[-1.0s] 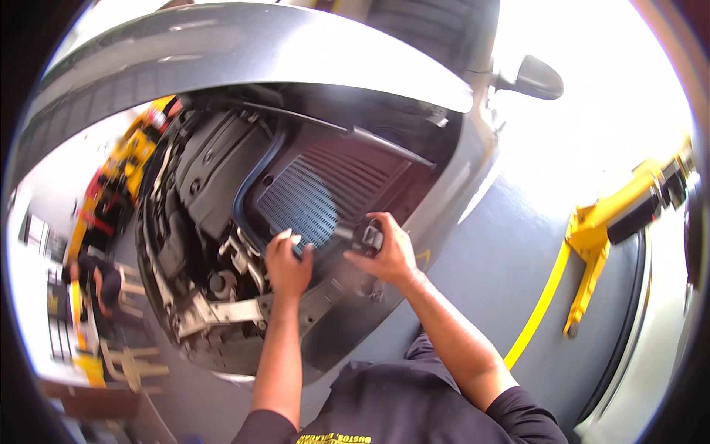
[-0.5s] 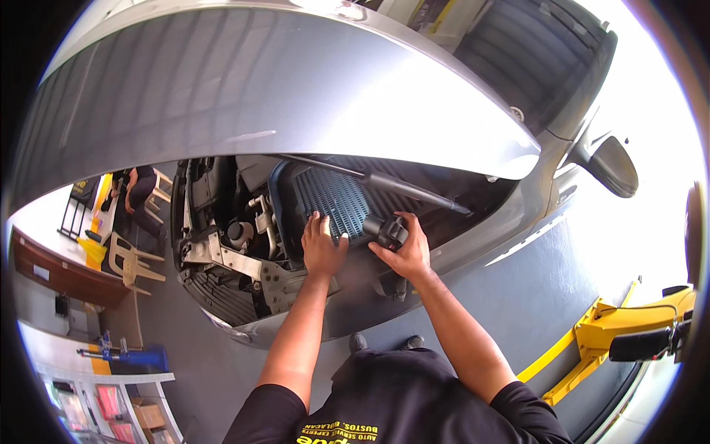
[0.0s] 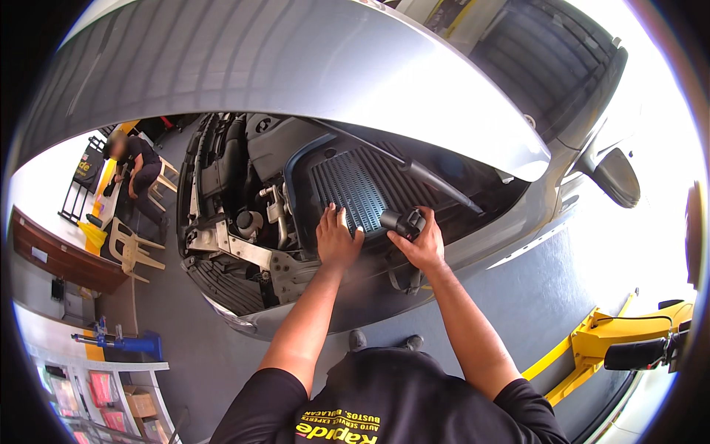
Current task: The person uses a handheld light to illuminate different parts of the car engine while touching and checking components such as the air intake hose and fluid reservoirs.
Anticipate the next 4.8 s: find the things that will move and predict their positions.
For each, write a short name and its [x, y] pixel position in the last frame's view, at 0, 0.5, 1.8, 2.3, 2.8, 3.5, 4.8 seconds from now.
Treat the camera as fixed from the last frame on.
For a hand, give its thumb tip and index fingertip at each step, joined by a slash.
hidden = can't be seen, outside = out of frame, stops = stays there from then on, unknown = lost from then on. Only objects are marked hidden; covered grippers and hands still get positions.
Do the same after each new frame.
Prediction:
black handheld flashlight: [404, 223] [403, 222] [409, 221] [360, 261] [366, 260] [318, 249] [301, 283]
left hand: [357, 229]/[340, 207] [359, 229]/[342, 207] [364, 228]/[345, 207] [322, 269]/[320, 249] [328, 270]/[316, 250] [264, 256]/[260, 243] [270, 245]/[273, 230]
right hand: [390, 235]/[418, 208] [391, 234]/[420, 208] [394, 234]/[423, 208] [348, 276]/[372, 240] [353, 274]/[378, 242] [307, 255]/[330, 235] [289, 287]/[316, 274]

